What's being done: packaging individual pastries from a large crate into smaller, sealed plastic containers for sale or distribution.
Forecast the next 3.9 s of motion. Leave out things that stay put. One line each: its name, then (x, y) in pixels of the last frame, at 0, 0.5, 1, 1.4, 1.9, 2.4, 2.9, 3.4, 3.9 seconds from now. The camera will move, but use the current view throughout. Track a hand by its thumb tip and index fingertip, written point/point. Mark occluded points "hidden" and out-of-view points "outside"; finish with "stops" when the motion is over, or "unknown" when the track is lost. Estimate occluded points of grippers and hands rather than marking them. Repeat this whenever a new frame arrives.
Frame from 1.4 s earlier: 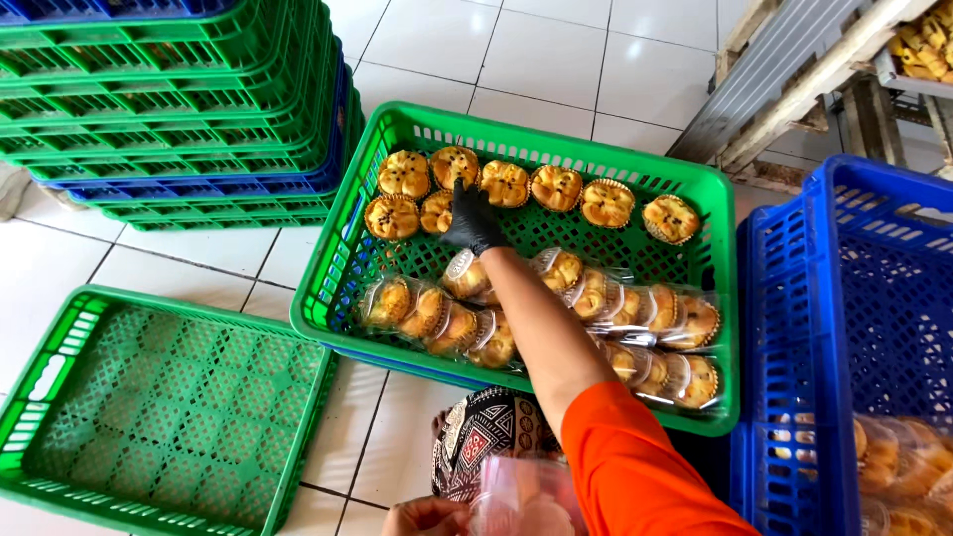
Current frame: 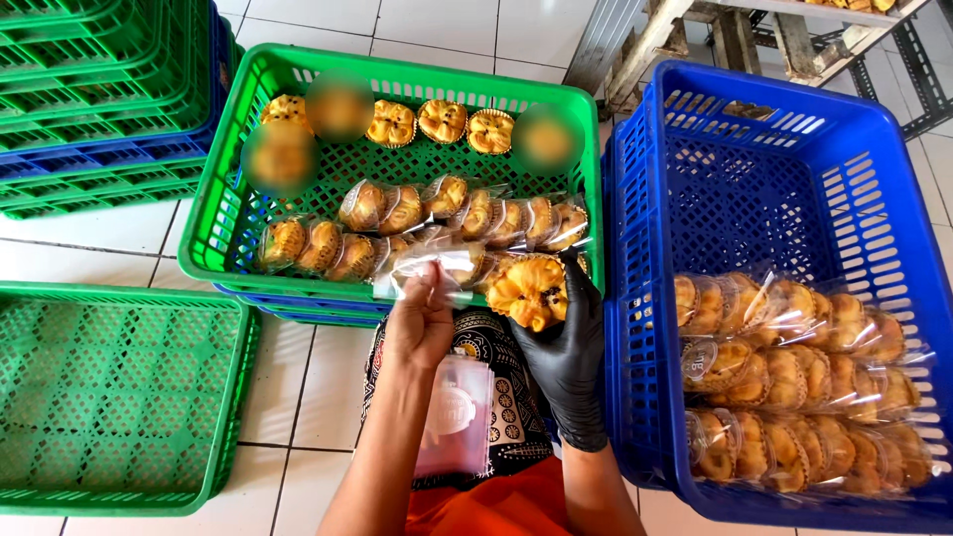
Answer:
golden pastry with chocolate chips: (529, 292) (527, 260) (502, 262) (484, 278) (450, 301) (335, 157) (331, 187) stops
clear plastic bag with round logo: (429, 268) (432, 260) (431, 249) (417, 253) (434, 271) (335, 160) (331, 189) stops
golden pastry in paper cup: (546, 140) (546, 140) (546, 140) (546, 140) (546, 140) (546, 140) (546, 140) (543, 137) (521, 230)
clear plastic bag with round logo: hidden hidden hidden hidden hidden hidden (436, 403) (400, 298) (416, 249)
left hand: (429, 269)/(424, 269) (430, 266)/(422, 265) (436, 270)/(436, 268) (456, 282)/(447, 266) (455, 301)/(450, 302) (409, 347)/(386, 360) (366, 405)/(380, 402) (373, 315)/(374, 309) (384, 261)/(389, 257)
right hand: (510, 308)/(566, 262) (512, 281)/(569, 228) (494, 280)/(536, 232) (482, 308)/(507, 241) (453, 325)/(456, 257) (335, 168)/(340, 151) (497, 142)/(512, 118) (527, 155)/(560, 139) (495, 261)/(546, 221)

